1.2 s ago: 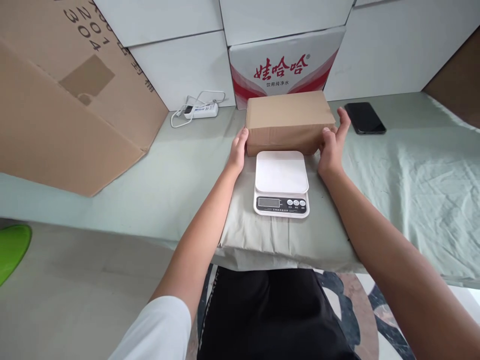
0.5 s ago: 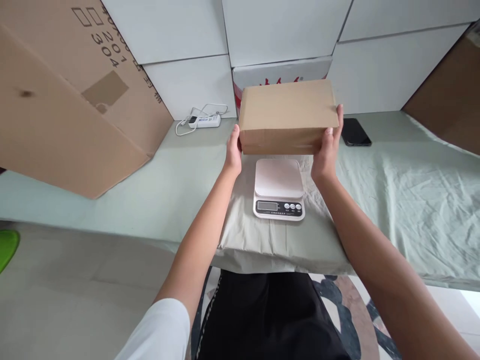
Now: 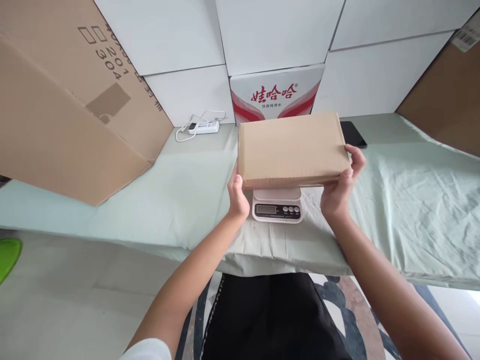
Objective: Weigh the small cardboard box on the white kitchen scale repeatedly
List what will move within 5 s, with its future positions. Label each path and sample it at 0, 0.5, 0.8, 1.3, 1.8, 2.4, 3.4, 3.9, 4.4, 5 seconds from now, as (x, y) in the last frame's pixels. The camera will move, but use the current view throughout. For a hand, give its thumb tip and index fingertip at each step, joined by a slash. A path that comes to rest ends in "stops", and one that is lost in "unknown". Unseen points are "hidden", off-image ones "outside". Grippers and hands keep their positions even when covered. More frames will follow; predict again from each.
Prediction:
small brown cardboard box: (292, 150) (287, 155) (286, 156) (287, 159) (285, 159) (287, 158) (284, 148) (288, 116) (283, 132) (283, 134)
left hand: (232, 171)/(250, 161) (229, 169)/(243, 158) (229, 165)/(241, 162) (230, 167)/(239, 157) (228, 169)/(238, 157) (224, 157)/(235, 158) (229, 145)/(231, 157) (233, 124)/(249, 124) (238, 136)/(250, 135) (238, 135)/(249, 135)
right hand: (345, 170)/(340, 149) (341, 174)/(332, 147) (340, 173)/(330, 148) (342, 172)/(327, 150) (342, 173)/(325, 150) (350, 170)/(341, 140) (340, 164)/(337, 130) (310, 136)/(319, 109) (297, 148)/(310, 126) (296, 148)/(308, 129)

